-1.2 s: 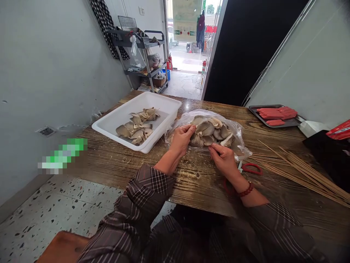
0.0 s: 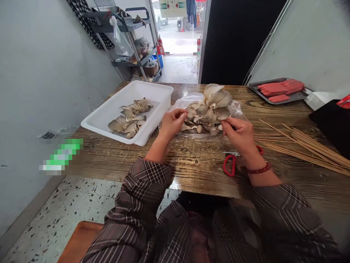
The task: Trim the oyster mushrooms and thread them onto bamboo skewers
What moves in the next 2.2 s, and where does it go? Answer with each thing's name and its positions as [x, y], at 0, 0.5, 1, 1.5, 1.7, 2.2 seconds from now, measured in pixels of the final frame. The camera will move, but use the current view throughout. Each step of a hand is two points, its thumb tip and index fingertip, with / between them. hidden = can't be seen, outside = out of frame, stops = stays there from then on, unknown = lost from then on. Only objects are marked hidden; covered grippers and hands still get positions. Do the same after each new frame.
bamboo skewer threaded with oyster mushrooms: [213, 106] [212, 107] [212, 107] [201, 118] [198, 120] [200, 116]
small oyster mushroom piece: hidden hidden [188, 114] [180, 106] [181, 105] [176, 102]
left hand: [188, 114]/[189, 115] [188, 127]/[191, 130] [185, 109]/[182, 108] [176, 106]/[172, 106] [177, 106]/[174, 108] [172, 108]/[170, 108]
right hand: [222, 122]/[222, 132] [221, 122]/[219, 130] [220, 124]/[220, 133] [211, 131]/[216, 142] [208, 133]/[214, 143] [210, 131]/[213, 140]

